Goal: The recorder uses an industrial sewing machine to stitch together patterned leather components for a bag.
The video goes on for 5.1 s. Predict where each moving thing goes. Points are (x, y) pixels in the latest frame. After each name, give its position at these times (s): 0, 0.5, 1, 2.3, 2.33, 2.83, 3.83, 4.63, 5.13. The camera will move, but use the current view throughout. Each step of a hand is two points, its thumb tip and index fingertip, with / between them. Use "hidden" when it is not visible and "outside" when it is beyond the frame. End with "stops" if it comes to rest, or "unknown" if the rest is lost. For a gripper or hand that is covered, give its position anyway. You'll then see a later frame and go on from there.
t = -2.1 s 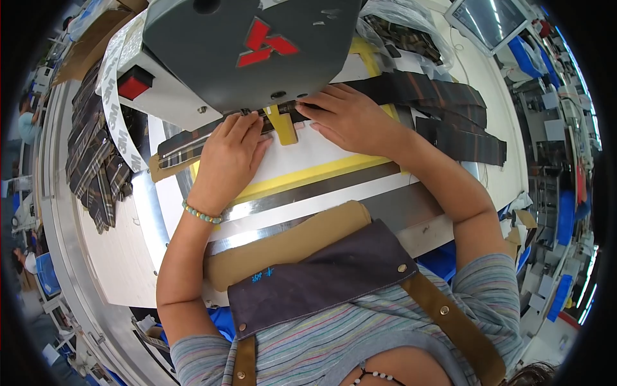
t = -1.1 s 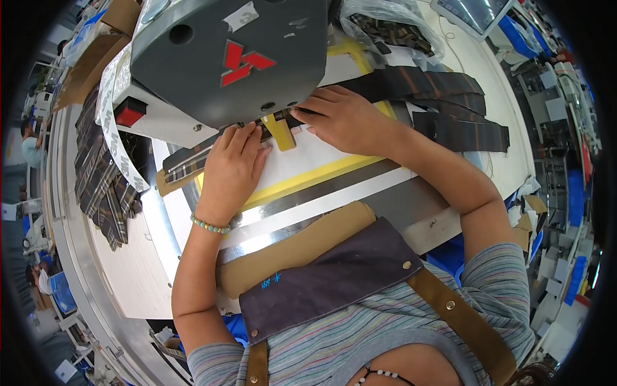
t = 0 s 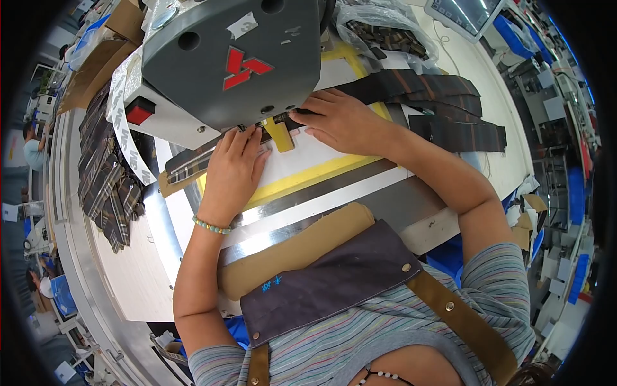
plaid zippered bag panel: (256, 133) (258, 134) (258, 135) (257, 145) (257, 148) (300, 191) (298, 196) (269, 186) (251, 185)
left hand: (261, 155)/(257, 131) (264, 155)/(257, 132) (263, 156)/(259, 134) (252, 162)/(252, 138) (254, 164)/(253, 141) (278, 194)/(286, 175) (294, 204)/(301, 185) (342, 183)/(332, 184) (275, 186)/(270, 157)
right hand: (310, 132)/(296, 115) (311, 134)/(297, 117) (312, 133)/(300, 120) (300, 137)/(303, 133) (298, 139)/(300, 134) (354, 179)/(360, 170) (308, 144)/(300, 132) (345, 146)/(336, 134) (359, 117)/(347, 109)

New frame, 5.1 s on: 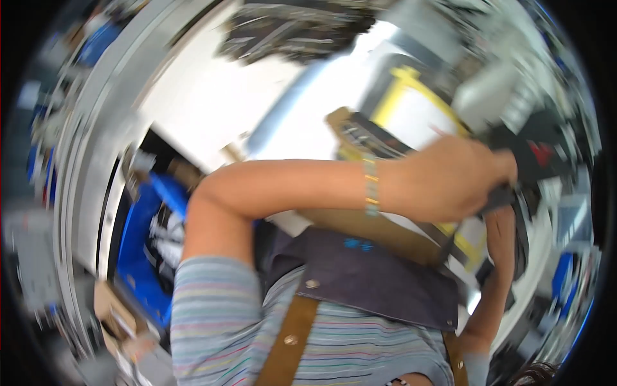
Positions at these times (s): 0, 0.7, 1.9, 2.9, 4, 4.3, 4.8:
plaid zippered bag panel: (410, 159) (428, 165) (405, 133) (414, 136) (400, 132) (418, 137) (423, 135)
left hand: (476, 192)/(496, 181) (328, 5)/(331, 10) (415, 133)/(410, 126) (404, 152)/(421, 129) (413, 125)/(409, 120) (414, 127)/(413, 122) (415, 140)/(425, 132)
right hand: (488, 206)/(486, 194) (445, 212)/(432, 211) (477, 173)/(479, 168) (442, 195)/(444, 176) (456, 187)/(457, 178) (451, 189)/(451, 177) (445, 189)/(448, 175)

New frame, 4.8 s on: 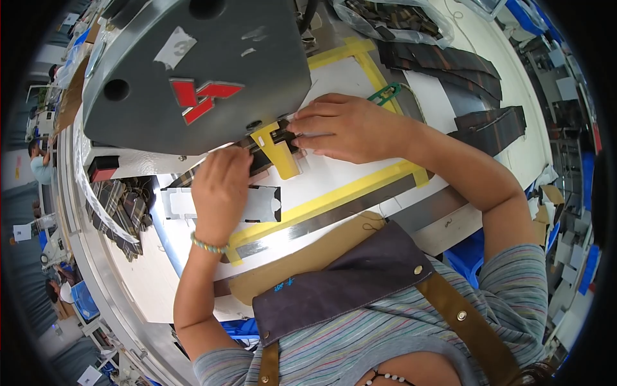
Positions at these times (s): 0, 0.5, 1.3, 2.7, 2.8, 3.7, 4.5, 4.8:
plaid zippered bag panel: (236, 162) (223, 165) (223, 168) (230, 165) (223, 167) (229, 167) stops
left hand: (245, 162)/(241, 147) (257, 177)/(251, 157) (260, 182)/(252, 157) (257, 182)/(251, 158) (261, 190)/(255, 164) (301, 226)/(303, 207) (292, 229)/(299, 213) (284, 200)/(284, 163)
right hand: (317, 152)/(301, 143) (319, 155)/(302, 142) (326, 155)/(302, 142) (395, 32)/(385, 22) (393, 41)/(382, 35) (398, 27)/(397, 22) (365, 60)/(368, 58) (338, 83)/(332, 76)

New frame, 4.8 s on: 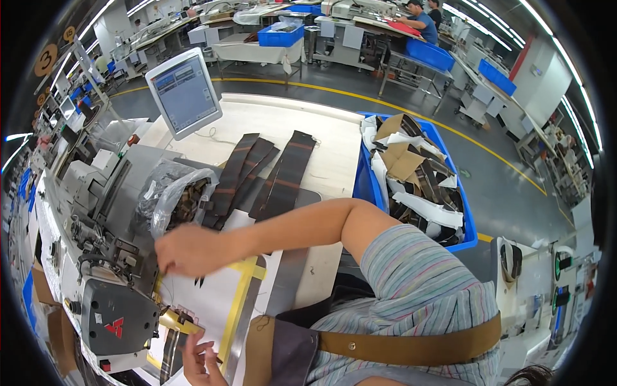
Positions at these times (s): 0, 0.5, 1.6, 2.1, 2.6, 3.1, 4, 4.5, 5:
plaid zippered bag panel: (174, 352) (174, 352) (169, 360) (169, 360) (167, 361) (168, 361) (161, 352) (165, 353) (175, 352)
green thread snips: (201, 277) (201, 277) (201, 277) (201, 277) (201, 277) (201, 277) (201, 277) (201, 277) (186, 260)
small dark fabric tab: hidden (202, 342) (167, 327) (168, 329) (167, 329) (168, 326) (165, 321) stops
left hand: (209, 350)/(191, 331) (220, 346)/(215, 343) (210, 337)/(183, 322) (208, 340)/(186, 322) (210, 339)/(184, 325) (209, 336)/(184, 321) (196, 325)/(175, 310) (204, 330)/(181, 315) (199, 379)/(185, 372)
right hand: (175, 270)/(170, 268) (227, 333)/(220, 330) (200, 314)/(193, 312) (201, 309)/(190, 308) (206, 312)/(191, 312) (205, 311)/(187, 310) (190, 292)/(173, 288) (200, 295)/(182, 291) (203, 251)/(195, 253)

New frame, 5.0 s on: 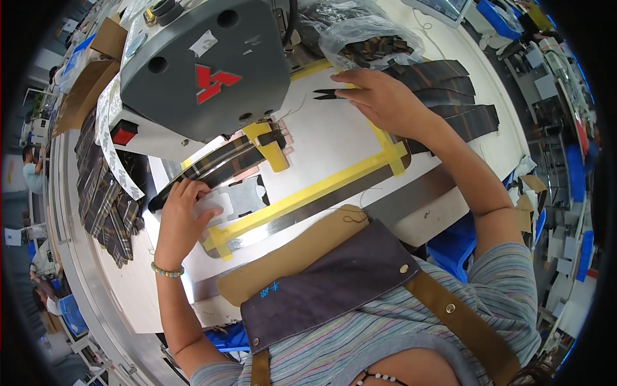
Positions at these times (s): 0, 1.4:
plaid zippered bag panel: (217, 168) (275, 147)
green thread snips: (339, 94) (358, 94)
left hand: (214, 212)/(207, 195) (283, 179)/(276, 149)
right hand: (352, 102)/(340, 96) (291, 120)/(294, 116)

